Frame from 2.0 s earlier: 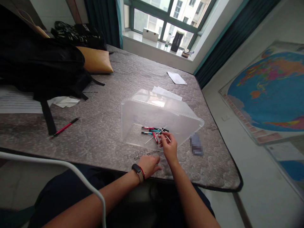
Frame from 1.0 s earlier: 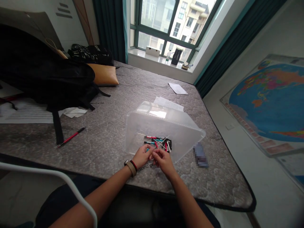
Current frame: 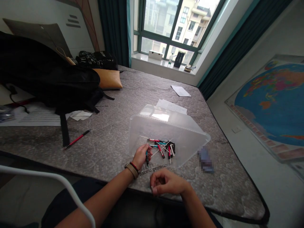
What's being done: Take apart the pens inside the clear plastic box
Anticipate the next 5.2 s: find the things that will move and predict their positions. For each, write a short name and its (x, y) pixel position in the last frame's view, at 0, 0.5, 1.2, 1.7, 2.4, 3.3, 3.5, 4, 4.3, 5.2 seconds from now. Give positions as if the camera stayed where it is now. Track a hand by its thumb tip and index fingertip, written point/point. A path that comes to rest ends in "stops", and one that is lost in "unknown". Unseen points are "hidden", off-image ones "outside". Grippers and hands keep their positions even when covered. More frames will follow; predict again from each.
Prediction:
teal pen with black grip: (147, 158) (148, 157) (155, 158) (162, 154) (160, 153) (155, 152) (155, 151) (151, 150) stops
left hand: (150, 143)/(151, 149) (146, 144)/(149, 149) (157, 150)/(156, 162) (153, 154)/(152, 150) (156, 149)/(155, 158) (158, 149)/(156, 149) (157, 148)/(154, 149) (152, 144)/(148, 151) (153, 144)/(147, 152) (149, 141)/(145, 150)
right hand: (154, 192)/(153, 190) (152, 156)/(149, 165) (157, 156)/(156, 155) (166, 151)/(166, 152) (161, 153)/(160, 152) (160, 152)/(157, 161) (160, 152)/(159, 160) (159, 153)/(156, 158) stops

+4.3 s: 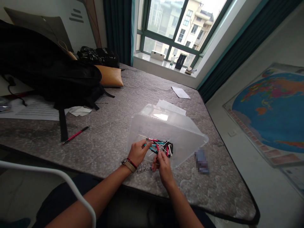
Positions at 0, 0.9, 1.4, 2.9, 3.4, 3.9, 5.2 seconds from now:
teal pen with black grip: (151, 148) (150, 148) (148, 143) (156, 145) stops
left hand: (152, 143)/(146, 150) (149, 140)/(144, 149) (143, 136)/(143, 146) (137, 140)/(142, 144) (151, 148)/(152, 153) (139, 140)/(143, 143) (100, 152)/(99, 154)
right hand: (159, 152)/(156, 158) (159, 152)/(155, 158) (161, 154)/(160, 154) (166, 143)/(166, 138) (146, 162)/(144, 159) (156, 154)/(157, 150) (159, 175)/(156, 170)

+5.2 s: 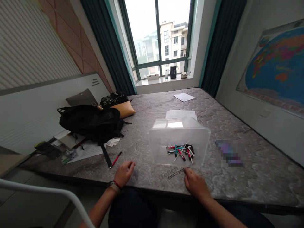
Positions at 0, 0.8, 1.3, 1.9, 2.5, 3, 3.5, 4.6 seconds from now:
red pen with black grip: (115, 160) (136, 164) (162, 165) (159, 170) (167, 168) (168, 160) (165, 156) (165, 155)
left hand: (135, 165)/(135, 167) (133, 169)/(134, 167) (159, 165)/(163, 171) (163, 173)/(164, 173) (172, 172)/(171, 170) (172, 162)/(171, 160) (169, 156)/(169, 156) (170, 153)/(169, 155)
right hand: (187, 176)/(184, 172) (188, 176)/(184, 173) (186, 176)/(187, 178) (177, 180)/(173, 192) (179, 173)/(180, 183) (181, 162)/(180, 171) (175, 153)/(177, 161) (177, 154)/(177, 157)

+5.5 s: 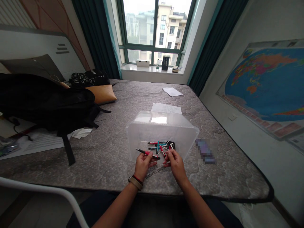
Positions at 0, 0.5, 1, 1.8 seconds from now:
red pen with black grip: (148, 153) (156, 164) (159, 162) (149, 158)
left hand: (154, 152)/(151, 154) (158, 157)/(160, 163) (159, 158)/(164, 167) (152, 159)/(152, 161)

